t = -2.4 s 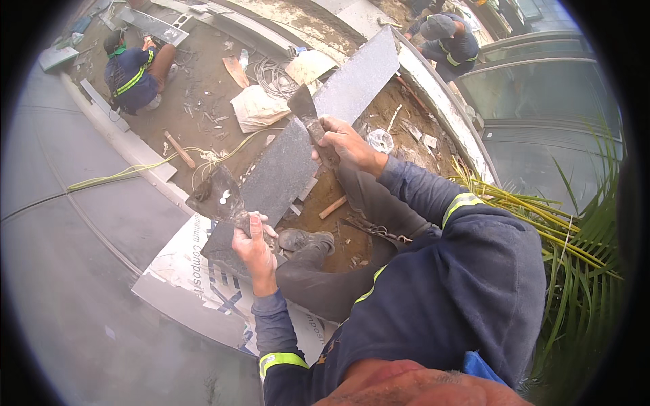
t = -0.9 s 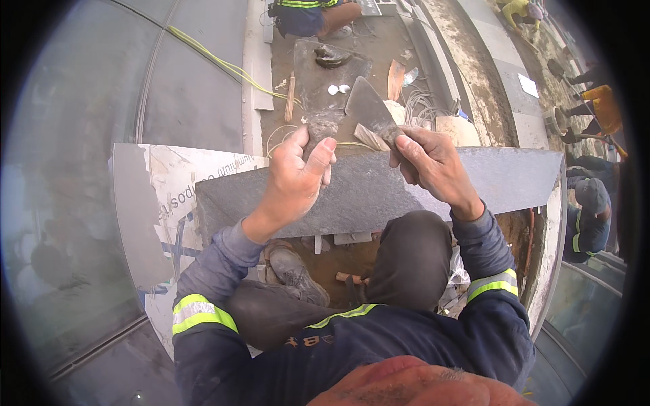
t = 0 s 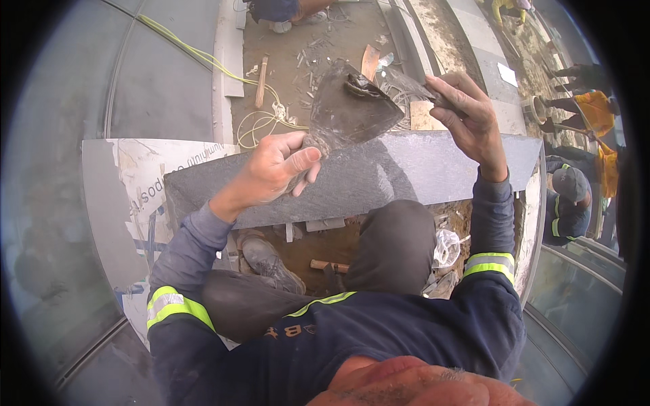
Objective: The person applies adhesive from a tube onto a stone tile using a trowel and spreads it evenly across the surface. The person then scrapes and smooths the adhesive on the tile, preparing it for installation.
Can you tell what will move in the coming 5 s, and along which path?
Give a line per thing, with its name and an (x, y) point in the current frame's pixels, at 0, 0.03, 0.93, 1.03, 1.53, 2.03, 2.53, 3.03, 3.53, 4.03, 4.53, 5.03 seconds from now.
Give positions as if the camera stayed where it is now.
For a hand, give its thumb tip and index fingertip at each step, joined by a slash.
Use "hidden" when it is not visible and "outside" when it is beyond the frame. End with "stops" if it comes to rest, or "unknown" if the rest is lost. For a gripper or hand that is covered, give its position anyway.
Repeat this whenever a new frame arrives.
wide metal putty knife: (338, 122) (341, 125) (346, 116) (348, 120) (336, 119) (334, 126) (336, 123) (338, 123) (342, 126) (368, 127) (352, 99) (352, 119)
narrow metal putty knife: (421, 91) (424, 95) (400, 111) (403, 104) (397, 109) (390, 109) (389, 120) (385, 125) (385, 125) (432, 108) (424, 127) (403, 122)
left hand: (320, 148)/(321, 161) (322, 150)/(322, 164) (344, 148)/(324, 144) (340, 149)/(321, 148) (338, 141)/(322, 154) (339, 142)/(321, 150) (342, 141)/(326, 151) (344, 140)/(332, 153) (347, 144)/(334, 157) (351, 146)/(339, 168) (349, 131)/(335, 144) (350, 145)/(332, 157)
right hand: (430, 115)/(424, 78) (429, 117)/(422, 82) (416, 131)/(404, 130) (414, 128)/(408, 105) (413, 144)/(396, 115) (408, 143)/(390, 116) (411, 150)/(395, 121) (415, 149)/(401, 119) (415, 150)/(403, 121) (439, 127)/(430, 102) (450, 144)/(430, 127) (425, 154)/(415, 128)

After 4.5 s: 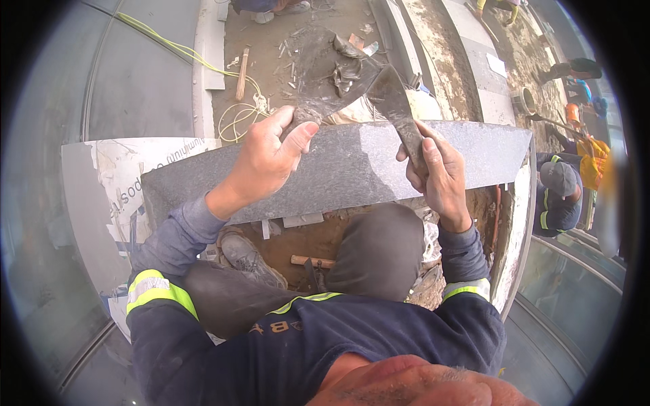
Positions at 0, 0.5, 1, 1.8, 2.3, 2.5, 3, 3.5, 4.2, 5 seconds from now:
wide metal putty knife: (318, 91) (319, 113) (323, 121) (329, 113) (332, 112) (332, 115) (344, 123) (337, 97) (323, 92) (349, 136)
narrow metal putty knife: (401, 120) (376, 115) (376, 121) (387, 113) (399, 106) (392, 104) (427, 105) (421, 121) (374, 129) (396, 125)
left hand: (314, 127)/(301, 141) (317, 142)/(299, 155) (323, 144)/(304, 160) (325, 139)/(311, 158) (326, 140)/(314, 157) (328, 143)/(313, 160) (326, 137)/(318, 164) (317, 124)/(314, 149) (333, 126)/(324, 131) (340, 162)/(326, 151)
right hand: (429, 139)/(408, 120) (402, 150)/(388, 122) (406, 149)/(390, 124) (409, 155)/(397, 125) (412, 155)/(394, 128) (405, 151)/(390, 122) (448, 128)/(432, 102) (432, 138)/(425, 118) (402, 147)/(375, 130) (432, 140)/(398, 119)

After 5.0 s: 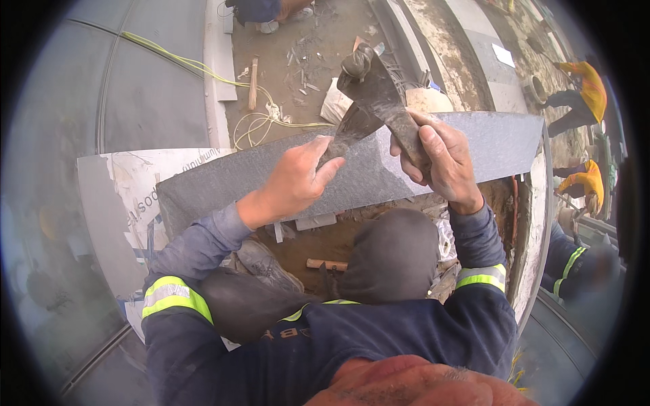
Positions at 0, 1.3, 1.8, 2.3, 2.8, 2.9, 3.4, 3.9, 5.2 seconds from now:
wide metal putty knife: (348, 130) (326, 106) (333, 116) (333, 115) (336, 118) (338, 117) (341, 117) (335, 121) (349, 98)
narrow metal putty knife: (393, 114) (401, 110) (373, 117) (388, 103) (385, 122) (385, 120) (402, 110) (380, 125) (425, 120)
left hand: (341, 156)/(327, 147) (329, 134)/(320, 146) (336, 141)/(329, 155) (337, 144)/(332, 156) (339, 143)/(334, 155) (340, 141)/(335, 154) (342, 147)/(338, 158) (338, 150)/(332, 160) (322, 124)/(329, 147)
right hand: (429, 124)/(396, 108) (413, 150)/(402, 119) (408, 144)/(392, 118) (411, 147)/(395, 119) (412, 154)/(394, 130) (414, 150)/(400, 121) (417, 156)/(403, 128) (416, 148)/(401, 120) (444, 130)/(431, 115)

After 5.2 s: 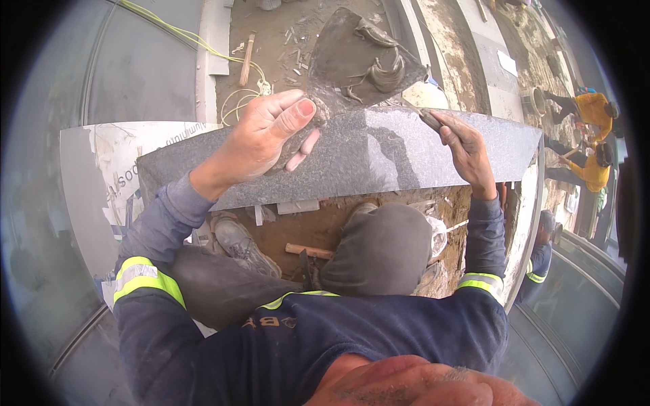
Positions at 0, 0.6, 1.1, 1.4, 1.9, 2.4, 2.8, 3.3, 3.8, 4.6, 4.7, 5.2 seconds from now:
wide metal putty knife: (345, 81) (298, 63) (322, 88) (333, 106) (322, 73) (317, 72) (336, 97) (306, 56) (301, 53) (339, 69) (340, 87) (329, 67)
narrow metal putty knife: (421, 114) (356, 107) (377, 95) (375, 100) (368, 110) (371, 113) (394, 81) (350, 100) (374, 100) (375, 106) (370, 104) (432, 106)
left hand: (312, 107)/(316, 133) (330, 114)/(312, 91) (335, 143)/(328, 108) (328, 144)/(324, 117) (331, 129)/(325, 108) (326, 124)/(316, 107) (334, 138)/(323, 119) (346, 115)/(331, 76) (332, 106)/(321, 84) (346, 127)/(342, 105) (348, 131)/(344, 105) (310, 97)/(296, 75)
right hand: (441, 127)/(428, 110) (376, 132)/(353, 126) (393, 114)/(372, 125) (399, 117)/(379, 128) (385, 130)/(371, 148) (391, 132)/(370, 136) (409, 108)/(380, 104) (378, 121)/(348, 132) (398, 120)/(369, 122) (395, 125)/(383, 147) (390, 122)/(377, 144) (448, 126)/(427, 136)

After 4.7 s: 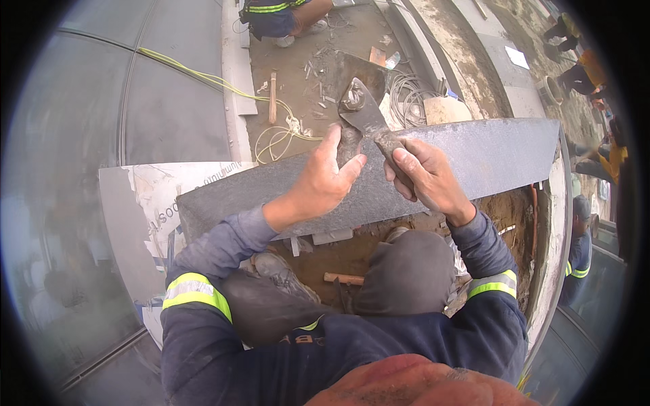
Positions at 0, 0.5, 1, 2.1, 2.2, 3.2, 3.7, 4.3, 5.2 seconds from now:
wide metal putty knife: (350, 120) (339, 102) (353, 115) (360, 127) (360, 125) (349, 137) (362, 145) (362, 131) (385, 158)
narrow metal putty knife: (378, 132) (436, 123) (401, 118) (404, 125) (404, 122) (441, 138) (432, 127) (426, 150) (408, 115)
left hand: (363, 160)/(357, 137) (327, 133)/(312, 113) (339, 153)/(328, 128) (341, 160)/(333, 134) (341, 160)/(332, 134) (335, 157)/(325, 138) (340, 156)/(349, 170) (338, 151)/(336, 168) (367, 172)/(369, 195)
right hand: (397, 146)/(391, 168) (454, 139)/(437, 153) (417, 133)/(411, 154) (420, 139)/(413, 158) (419, 134)/(413, 154) (450, 159)/(440, 141) (449, 146)/(434, 119) (440, 166)/(428, 146) (403, 161)/(401, 132)

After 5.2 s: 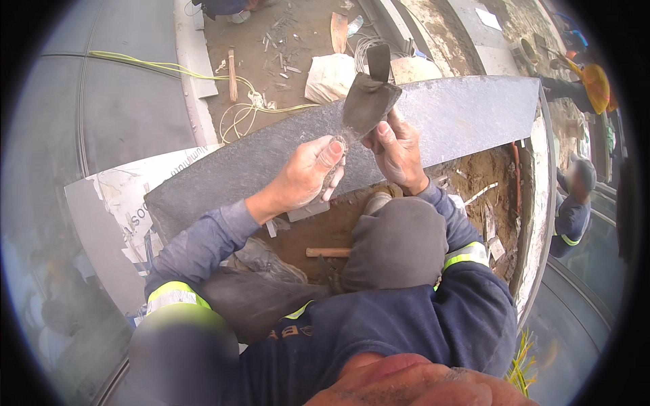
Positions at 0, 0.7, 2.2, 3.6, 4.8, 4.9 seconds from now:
wide metal putty knife: (357, 122) (374, 112) (321, 102) (357, 137) (362, 136) (362, 137)
narrow metal putty knife: (380, 73) (393, 113) (461, 113) (494, 93) (484, 91) (482, 95)
left hand: (338, 140)/(343, 165) (353, 131)/(354, 161) (311, 127)/(290, 123) (349, 155)/(340, 148) stops
right hand: (377, 123)/(372, 92) (405, 106)/(376, 130) (468, 125)/(462, 109) (499, 95)/(498, 92) (489, 96)/(488, 89) (486, 103)/(485, 96)

